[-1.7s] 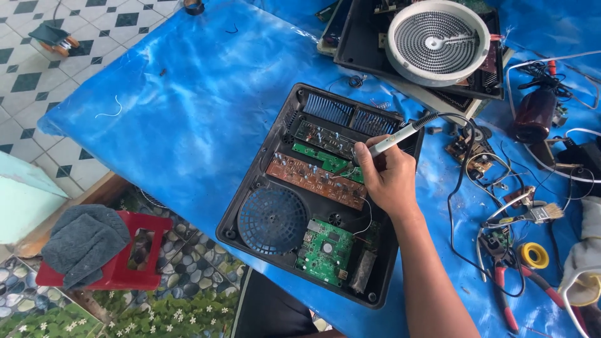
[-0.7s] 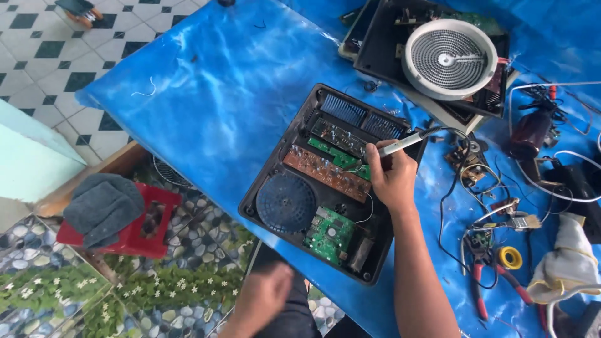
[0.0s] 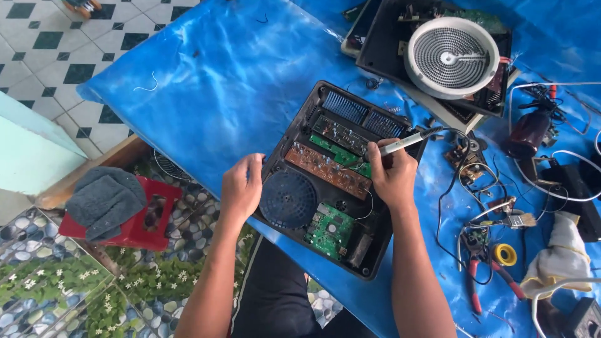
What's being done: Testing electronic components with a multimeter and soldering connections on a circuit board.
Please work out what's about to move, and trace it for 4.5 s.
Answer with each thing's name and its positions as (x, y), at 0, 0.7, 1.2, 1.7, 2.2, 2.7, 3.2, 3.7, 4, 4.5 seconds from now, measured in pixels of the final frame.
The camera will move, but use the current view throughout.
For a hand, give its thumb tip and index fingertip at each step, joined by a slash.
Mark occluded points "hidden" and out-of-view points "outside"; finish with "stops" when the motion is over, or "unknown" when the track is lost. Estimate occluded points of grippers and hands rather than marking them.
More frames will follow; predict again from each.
left hand: (261, 159)/(265, 158) (260, 164)/(265, 169) (259, 163)/(263, 166) (261, 164)/(263, 167) (264, 164)/(266, 179) (264, 164)/(266, 176) stops

